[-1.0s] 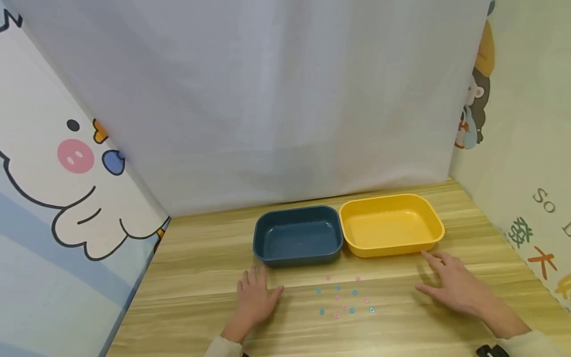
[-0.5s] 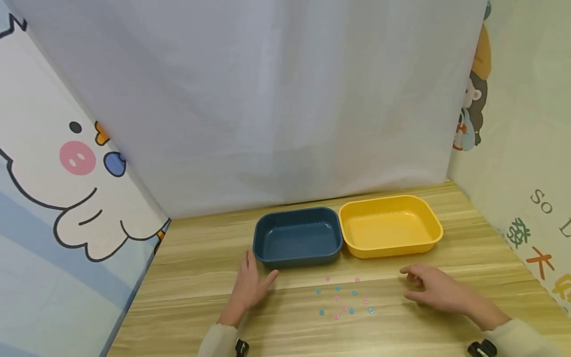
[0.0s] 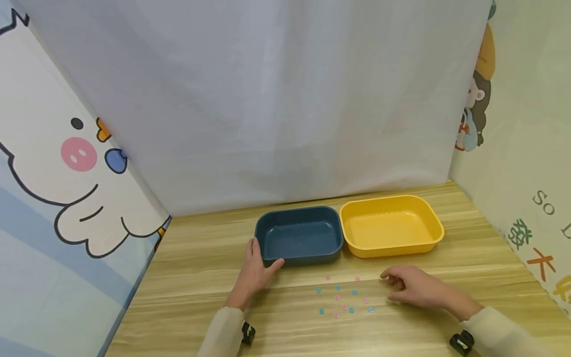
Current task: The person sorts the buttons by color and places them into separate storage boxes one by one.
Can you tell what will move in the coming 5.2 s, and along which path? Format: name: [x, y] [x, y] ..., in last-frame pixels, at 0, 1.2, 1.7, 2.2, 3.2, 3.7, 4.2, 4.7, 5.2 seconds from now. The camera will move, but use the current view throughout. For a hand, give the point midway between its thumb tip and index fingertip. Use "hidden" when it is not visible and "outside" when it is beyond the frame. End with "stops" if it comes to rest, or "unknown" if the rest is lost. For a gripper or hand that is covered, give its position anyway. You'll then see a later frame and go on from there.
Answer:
small pink button: [367, 300] [367, 300] [365, 300] [366, 298] [365, 267] [354, 246] [343, 240] [332, 238] [325, 236]
right hand: [373, 281] [355, 293] [356, 295] [361, 291] [357, 263] [346, 243] [336, 236] [325, 234] [318, 233]

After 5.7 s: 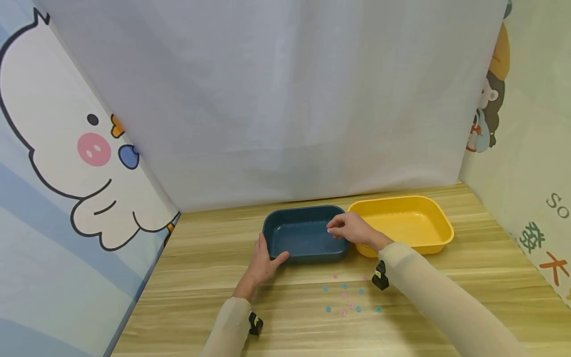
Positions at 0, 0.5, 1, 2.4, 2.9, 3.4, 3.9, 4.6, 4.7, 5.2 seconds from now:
right hand: [322, 227] [322, 226] [328, 236] [357, 274] [357, 274] [357, 278] [358, 279] [360, 273] [360, 271] [356, 266]

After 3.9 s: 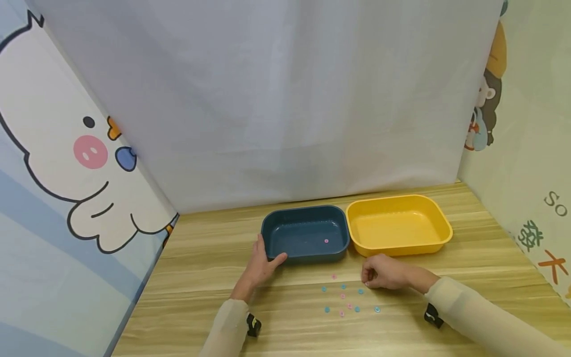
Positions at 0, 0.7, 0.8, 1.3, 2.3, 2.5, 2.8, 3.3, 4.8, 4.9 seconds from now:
small pink button: [365, 284] [366, 278] [366, 276] [362, 271] [352, 250] [349, 247] [344, 242] [337, 236] [335, 227] [335, 227]
right hand: [357, 279] [359, 273] [359, 271] [355, 266] [345, 246] [343, 244] [338, 239] [330, 234] [329, 224] [329, 223]

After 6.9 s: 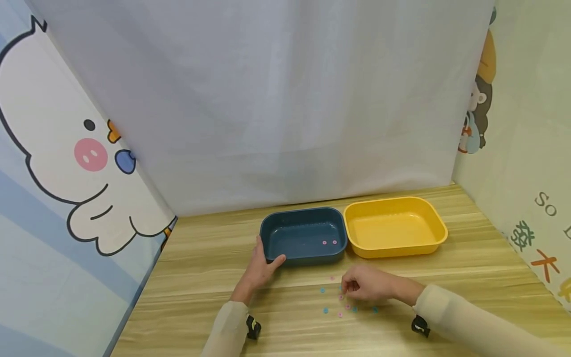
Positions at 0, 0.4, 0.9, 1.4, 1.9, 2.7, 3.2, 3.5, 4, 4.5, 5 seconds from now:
small pink button: [348, 307] [348, 307] [348, 307] [347, 307] [346, 307] [346, 283] [345, 265] [343, 252] [336, 237] [334, 232] [333, 227]
right hand: [339, 289] [338, 300] [339, 299] [340, 300] [343, 299] [340, 276] [338, 261] [336, 248] [330, 235] [328, 229] [327, 223]

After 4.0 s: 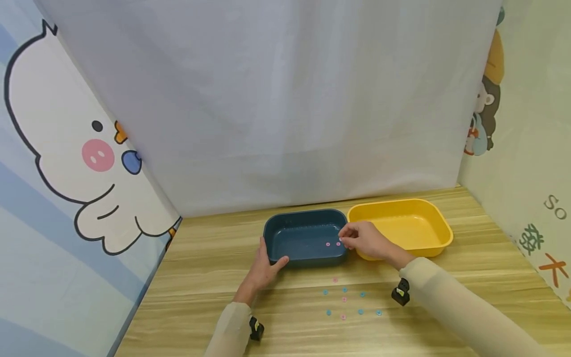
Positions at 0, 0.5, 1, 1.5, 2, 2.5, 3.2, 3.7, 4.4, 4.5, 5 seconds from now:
small pink button: [340, 239] [338, 233] [337, 228] [336, 226] [339, 240] stops
right hand: [334, 237] [331, 231] [331, 225] [329, 222] [329, 223] [332, 240] [340, 278] [336, 291] [336, 293] stops

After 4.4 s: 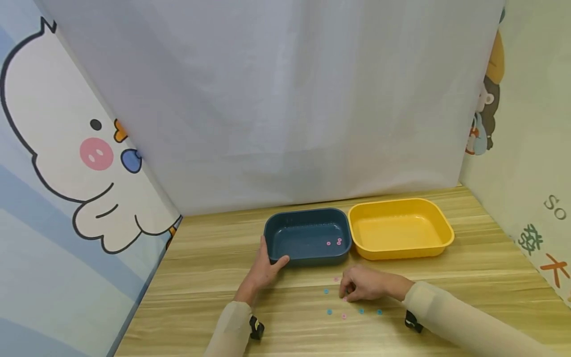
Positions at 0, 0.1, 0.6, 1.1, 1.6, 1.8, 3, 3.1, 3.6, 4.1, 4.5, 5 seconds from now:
small pink button: [344, 298] [343, 299] [342, 303] [343, 296] [347, 282] [346, 273] [333, 240] [332, 240] [323, 240] [320, 240] [319, 242] [318, 254]
right hand: [337, 292] [337, 293] [336, 296] [338, 289] [341, 276] [340, 267] [327, 236] [326, 237] [316, 236] stops

